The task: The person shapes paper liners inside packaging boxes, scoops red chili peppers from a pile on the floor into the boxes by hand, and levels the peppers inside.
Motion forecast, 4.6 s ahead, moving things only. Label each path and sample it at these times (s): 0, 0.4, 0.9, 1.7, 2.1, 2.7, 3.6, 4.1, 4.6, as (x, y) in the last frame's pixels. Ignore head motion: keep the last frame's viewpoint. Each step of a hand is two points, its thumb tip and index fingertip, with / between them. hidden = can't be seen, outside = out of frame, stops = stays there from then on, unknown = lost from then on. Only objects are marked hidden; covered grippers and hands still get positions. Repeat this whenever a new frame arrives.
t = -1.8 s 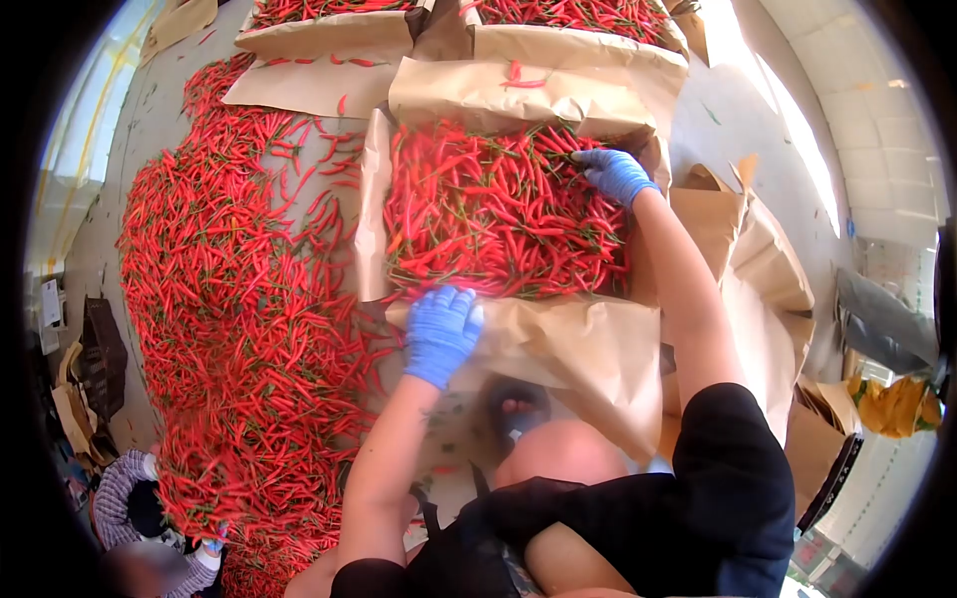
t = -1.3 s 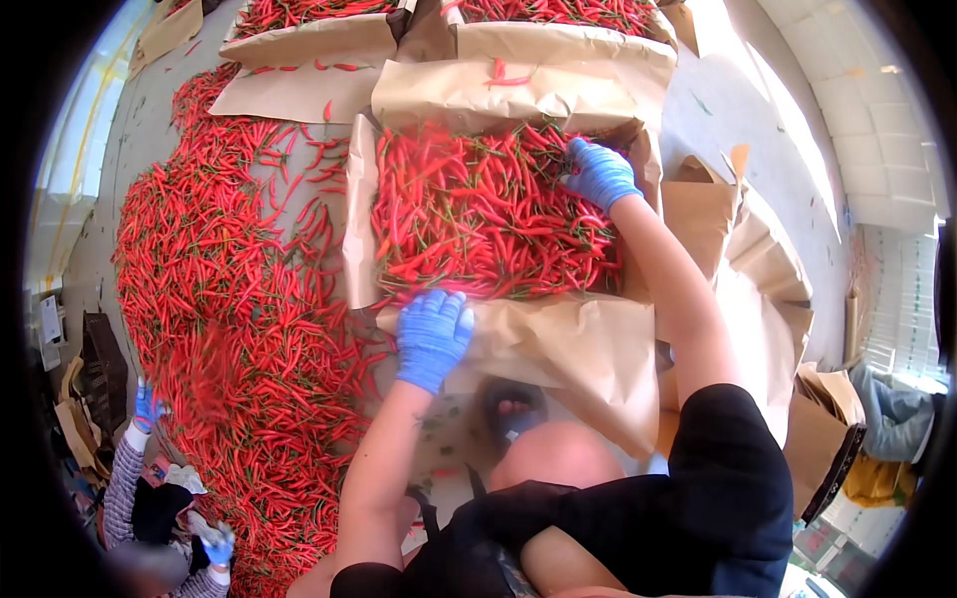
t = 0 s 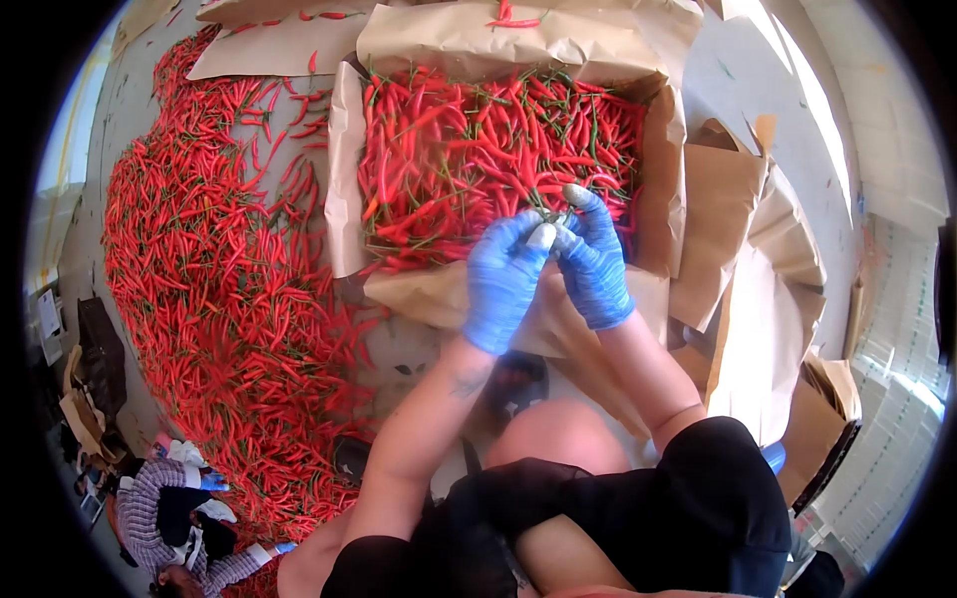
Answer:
single red chili pepper: (529, 179) (542, 188) (591, 203) hidden hidden hidden hidden hidden hidden
bunch of red chili peppers: hidden hidden hidden hidden hidden hidden (206, 409) (160, 427) (367, 249)
left hand: (543, 232)/(537, 216) (525, 265)/(521, 249) (524, 261)/(526, 253) (356, 406)/(353, 371) (294, 450)/(290, 428) (185, 444)/(186, 439) (172, 425)/(183, 402) (140, 439)/(147, 413) (231, 206)/(307, 161)
right hand: (555, 234)/(564, 189) (542, 265)/(541, 225) (562, 240)/(548, 240) (495, 17)/outside (519, 27)/(526, 28) (242, 375)/(243, 336) (180, 363)/(205, 348) (126, 395)/(144, 366) (469, 75)/(393, 115)

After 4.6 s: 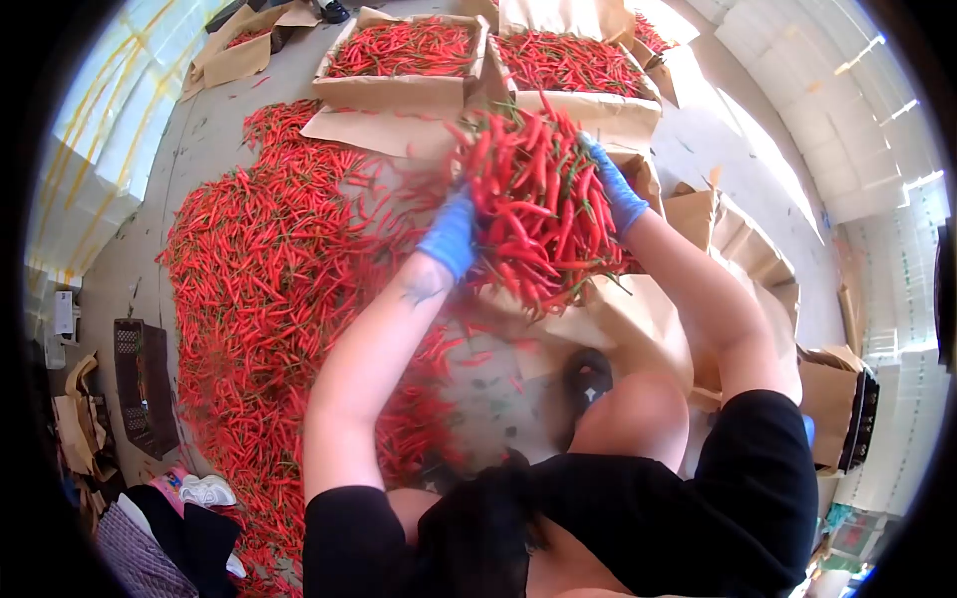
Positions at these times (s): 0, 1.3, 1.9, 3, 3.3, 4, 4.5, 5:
bunch of red chili peppers: hidden hidden hidden (325, 473) (329, 472) (323, 471) (283, 428) (533, 187)
left hand: (480, 166)/(507, 164) (528, 203)/(516, 178) (522, 207)/(519, 177) (286, 522)/(290, 527) (289, 490)/(297, 482) (280, 481)/(293, 471) (227, 421)/(245, 408) (497, 148)/(511, 157)
right hand: (586, 134)/(543, 153) (587, 192)/(598, 168) (592, 253)/(587, 221) (315, 389)/(329, 368) (310, 412)/(317, 401) (290, 438)/(295, 423) (249, 372)/(260, 343) (548, 128)/(534, 131)

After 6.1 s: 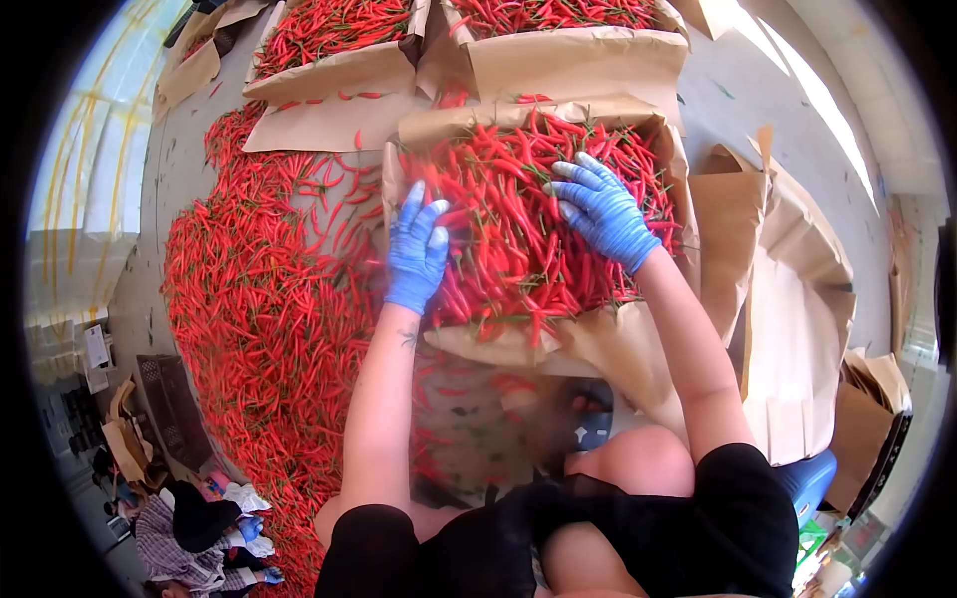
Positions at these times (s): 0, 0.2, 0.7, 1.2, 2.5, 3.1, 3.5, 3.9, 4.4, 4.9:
green chili pepper: hidden hidden hidden hidden (627, 165) (656, 212) (819, 378) (878, 502) hidden hidden
left hand: (440, 228)/(443, 206) (426, 228)/(430, 204) (424, 236)/(407, 207) (471, 265)/(467, 226) (474, 276)/(475, 256) (459, 237)/(445, 207) (469, 232)/(461, 194) (464, 231)/(459, 192) (476, 225)/(467, 190) (454, 236)/(451, 193)
right hand: (567, 207)/(557, 189) (559, 198)/(547, 180) (463, 234)/(467, 229) (566, 390)/(543, 378) (631, 177)/(626, 172) (667, 223)/(665, 216) (664, 213)/(657, 212) (665, 224)/(663, 209) unknown

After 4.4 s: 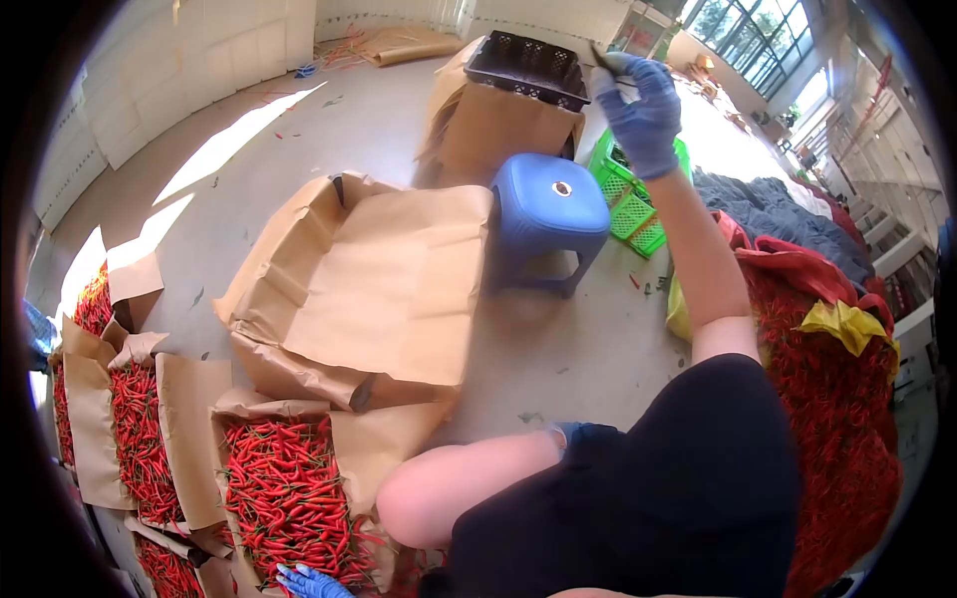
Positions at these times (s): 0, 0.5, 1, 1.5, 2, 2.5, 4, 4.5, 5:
left hand: (297, 562)/(277, 563) (305, 575)/(280, 573) (298, 566)/(276, 564) (296, 569)/(277, 566) (369, 554)/(334, 548) (346, 563)/(323, 561) (365, 568)/(339, 567) (323, 553)/(291, 546) (293, 572)/(277, 574)
right hand: (602, 75)/(607, 64) (294, 380)/(276, 369) (268, 499)/(246, 488) (261, 464)/(238, 457) (323, 498)/(293, 499) (288, 480)/(272, 482) (330, 531)/(327, 546) (321, 524)/(307, 542) (260, 476)/(237, 466)

